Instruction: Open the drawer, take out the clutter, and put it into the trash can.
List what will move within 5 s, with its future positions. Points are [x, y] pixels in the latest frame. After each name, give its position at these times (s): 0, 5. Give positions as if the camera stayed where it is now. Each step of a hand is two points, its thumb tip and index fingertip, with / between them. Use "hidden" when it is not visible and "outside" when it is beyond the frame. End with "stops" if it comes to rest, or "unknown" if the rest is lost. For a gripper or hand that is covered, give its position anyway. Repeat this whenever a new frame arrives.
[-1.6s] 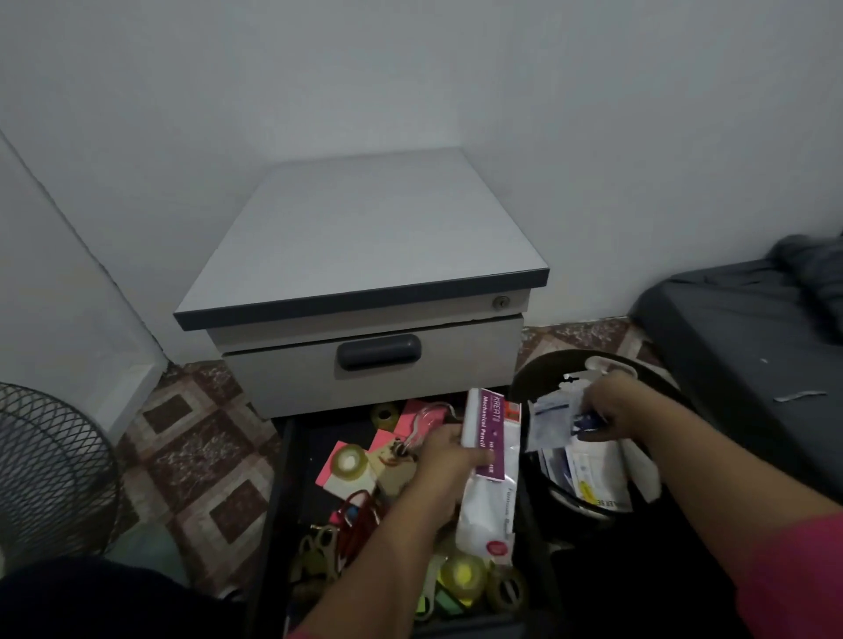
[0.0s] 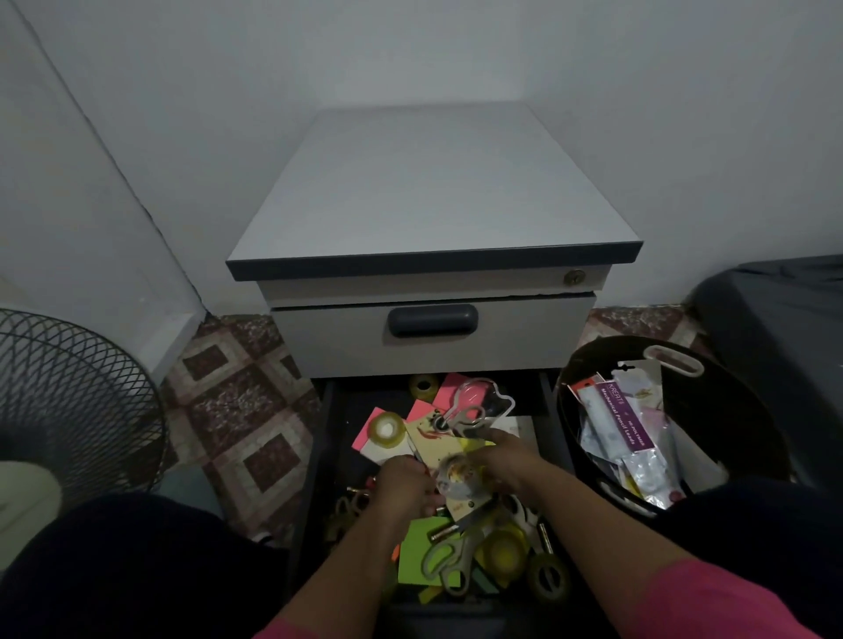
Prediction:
yellow printed packaging card: [452, 468] [620, 445]
clear plastic blister pack: [474, 411] [668, 443]
left hand: [426, 488]/[429, 482] [401, 510]/[398, 521]
right hand: [469, 460]/[467, 438] [513, 450]/[512, 448]

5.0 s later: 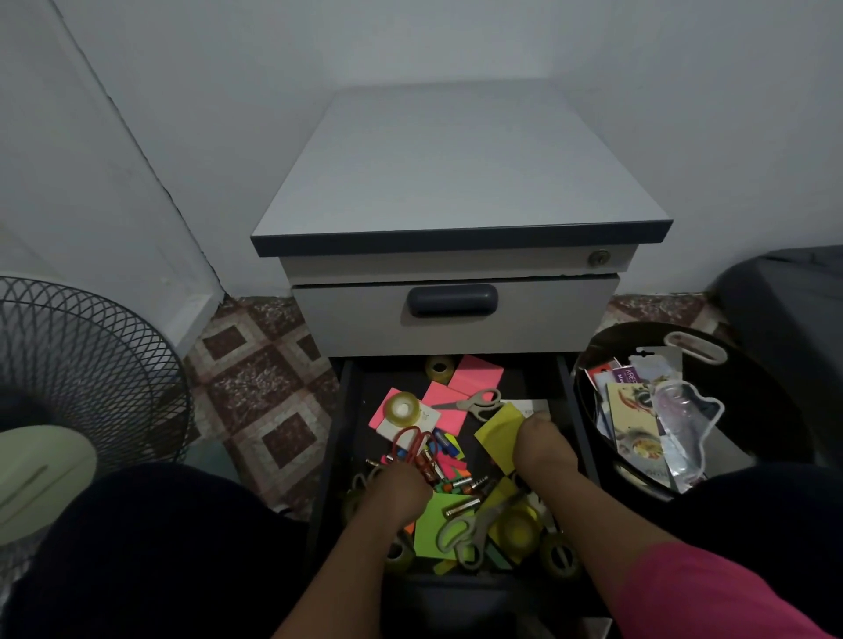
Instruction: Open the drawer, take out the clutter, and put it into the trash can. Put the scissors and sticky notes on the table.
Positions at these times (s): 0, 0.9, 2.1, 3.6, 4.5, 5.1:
yellow and white sticky note pads: [503, 435] [496, 439] [509, 424] [504, 415] [518, 163] [496, 137]
beige scissors: [470, 535] [470, 535] [475, 533] [415, 454] [432, 150] [439, 120]
beige scissors: hidden hidden [377, 488] [401, 461] [405, 152] [416, 122]
left hand: [416, 486]/[413, 498] [397, 481]/[402, 487] [456, 538]/[446, 517] [411, 475]/[402, 490] [407, 190]/[397, 204] [420, 154]/[412, 159]
right hand: [528, 432]/[527, 431] [500, 449]/[532, 431] [512, 414]/[532, 404] [515, 417]/[525, 409] [533, 158]/[541, 166] [512, 128]/[534, 142]

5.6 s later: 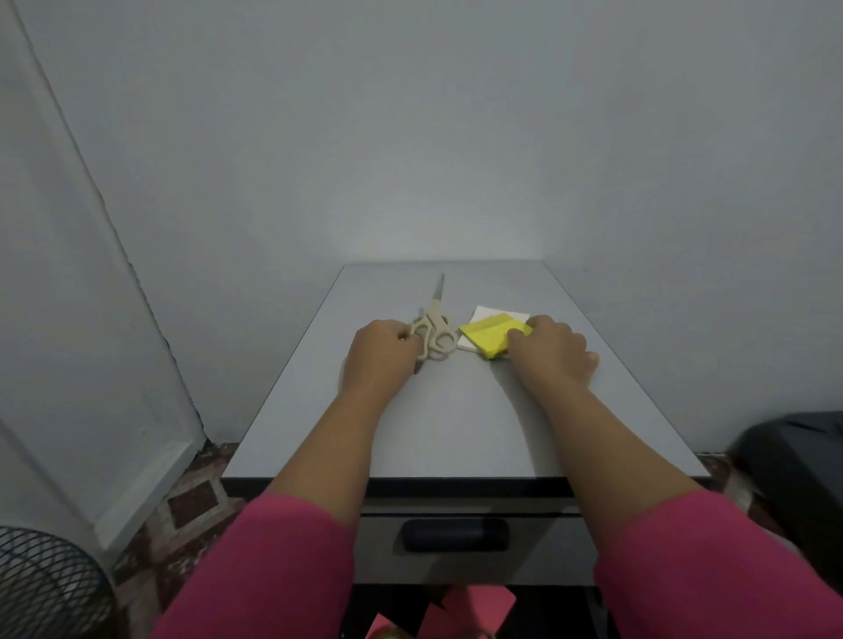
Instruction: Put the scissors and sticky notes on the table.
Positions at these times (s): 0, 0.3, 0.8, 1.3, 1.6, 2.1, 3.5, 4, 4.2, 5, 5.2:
beige scissors: [437, 327] [448, 343] [450, 345] [453, 344] [453, 353] [447, 346] stops
left hand: [413, 342]/[411, 359] [419, 345]/[419, 356] [420, 329]/[422, 339] [412, 333]/[416, 339] [408, 363]/[413, 376] [425, 562]/[430, 587] outside outside/[368, 629] outside outside outside
right hand: [525, 330]/[533, 324] [495, 349]/[482, 326] [510, 347]/[485, 325] [506, 345]/[487, 328] [477, 379]/[463, 364] [488, 607]/[476, 593] outside outside outside outside outside

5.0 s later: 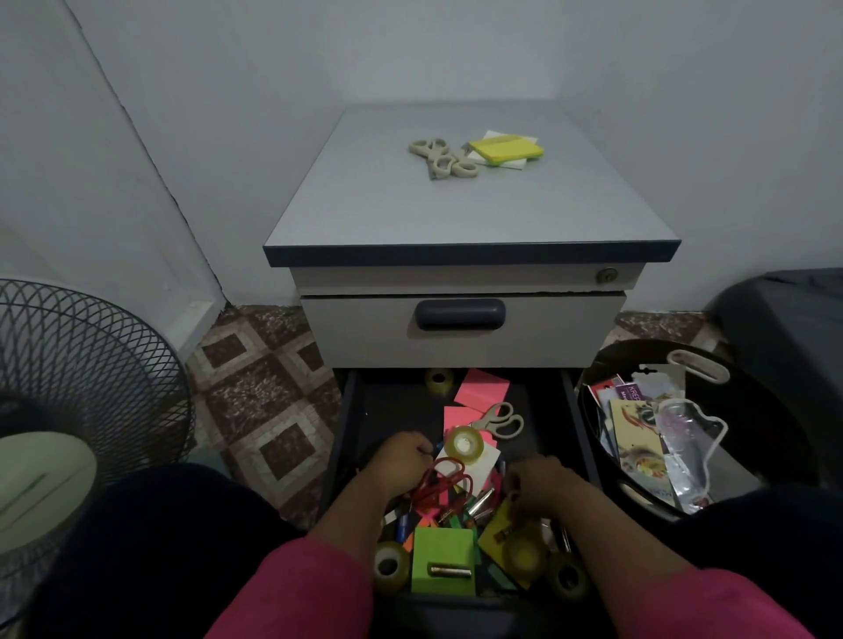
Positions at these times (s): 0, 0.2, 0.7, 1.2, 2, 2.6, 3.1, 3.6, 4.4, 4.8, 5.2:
red-handled scissors: [439, 486] [440, 487] [433, 488] [436, 485] [444, 482] [423, 487] [427, 487] [438, 463] [403, 152] [392, 126] [418, 127]
beige scissors: [526, 501] [523, 498] [465, 493] [453, 521] [456, 518] [424, 459] [426, 466] [434, 448] [415, 150] [394, 110] [419, 111]
yellow sticky note pad: [510, 539] [510, 539] [510, 539] [512, 546] [511, 449] [474, 551] [473, 555] [473, 544] [522, 215] [527, 115] [512, 124]
green sticky note pad: [444, 561] [444, 561] [444, 561] [444, 561] [444, 561] [444, 561] [444, 561] [430, 555] [465, 180] [495, 91] [475, 128]
left hand: [425, 454]/[430, 451] [425, 452]/[430, 449] [419, 455]/[424, 452] [418, 464]/[422, 460] [425, 541]/[413, 526] [394, 484]/[387, 471] [400, 500]/[391, 484] [413, 483]/[404, 490] [394, 199]/[405, 207] [380, 142]/[396, 155] [402, 135]/[408, 151]
right hand: [515, 503]/[511, 494] [512, 474]/[505, 479] [505, 446]/[497, 454] [526, 519]/[531, 500] [543, 438]/[527, 413] [471, 522]/[462, 510] [468, 540]/[455, 500] [460, 531]/[457, 508] [540, 211]/[524, 214] [551, 123]/[541, 129] [538, 122]/[529, 134]

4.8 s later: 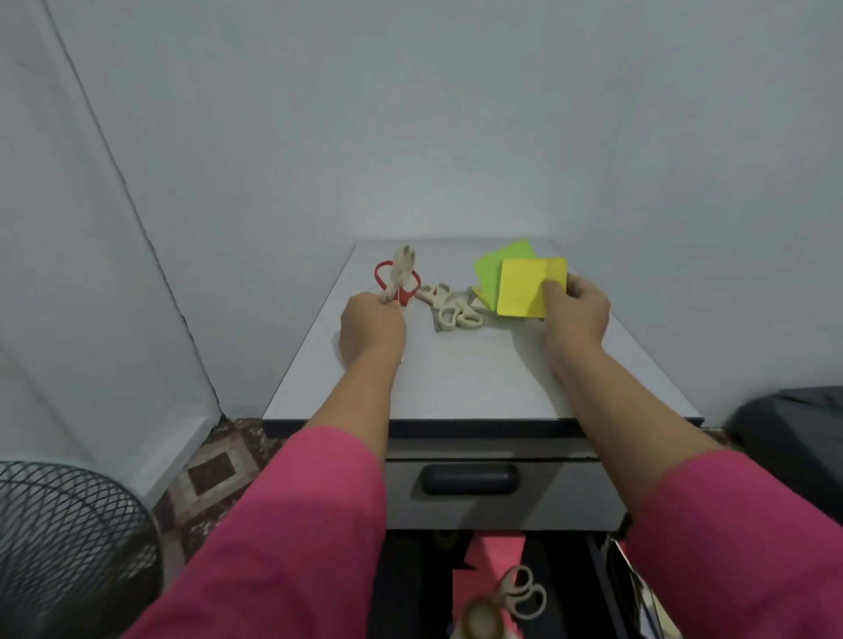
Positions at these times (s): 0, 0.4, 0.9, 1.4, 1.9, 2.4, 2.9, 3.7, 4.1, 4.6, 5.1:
red-handled scissors: [398, 283] [422, 279] [430, 288] [427, 280] [409, 279] [389, 287] stops
beige scissors: [400, 273] [423, 268] [432, 269] [453, 285] [439, 284] [425, 284] [434, 285] [436, 286] [430, 293] stops
yellow sticky note pad: [529, 287] [515, 289] [504, 291] [502, 291] [501, 295] [499, 296] [498, 293] [491, 293] [502, 293] stops
green sticky note pad: [498, 269] [479, 291] [474, 293] stops
pink sticky note pad: [495, 551] [495, 551] [495, 551] [495, 551] [495, 551] [495, 551] [495, 551] [495, 551] [495, 551] [495, 551] [478, 551]
left hand: [386, 299]/[402, 311] [407, 286]/[413, 302] [412, 289]/[415, 310] [434, 291]/[429, 311] [428, 291]/[422, 303] [439, 295]/[439, 296] [437, 295]/[442, 292] [449, 306]/[450, 322] [449, 415]/[452, 410] [430, 600]/[432, 558] [461, 535]/[459, 530]
right hand: [553, 287]/[543, 290] [539, 280]/[530, 287] [539, 276]/[528, 279] [537, 284]/[522, 286] [527, 290]/[529, 272] [524, 292]/[523, 276] [525, 297]/[520, 273] [506, 307]/[486, 296] [524, 445]/[503, 439] [501, 608]/[498, 583] [479, 566]/[479, 538]

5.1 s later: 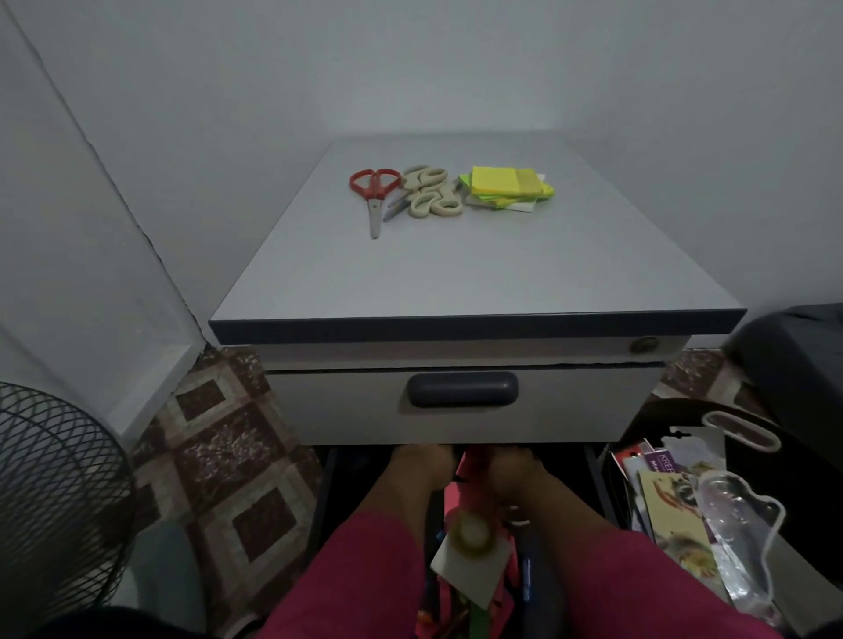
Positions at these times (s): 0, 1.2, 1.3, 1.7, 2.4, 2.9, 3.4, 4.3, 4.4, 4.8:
pink sticky note pad: [472, 464] [541, 537] [541, 529] [536, 520] [530, 522] [533, 515] [533, 511] [523, 506] [510, 522] [490, 519]
beige scissors: [508, 498] [508, 498] [508, 498] [508, 498] [508, 498] [508, 498] [511, 550] [476, 484] [465, 479] [459, 476]
clear yellowish tape roll: [473, 531] [473, 605] [474, 605] [472, 601] outside stops
left hand: [454, 449]/[452, 445] [452, 568]/[474, 527] [438, 567]/[464, 514] [459, 564]/[464, 539] [439, 539]/[435, 534] [445, 535]/[466, 501] [454, 559]/[454, 524] [451, 532]/[450, 528] [444, 532]/[440, 526] [443, 533]/[435, 522]
right hand: [472, 477]/[473, 451] [572, 528]/[568, 522] [571, 522]/[566, 519] [563, 522]/[558, 522] [553, 521]/[550, 520] [548, 529]/[544, 532] [547, 526]/[540, 522] [542, 519]/[533, 518] [534, 525]/[525, 529] [487, 532]/[507, 517]

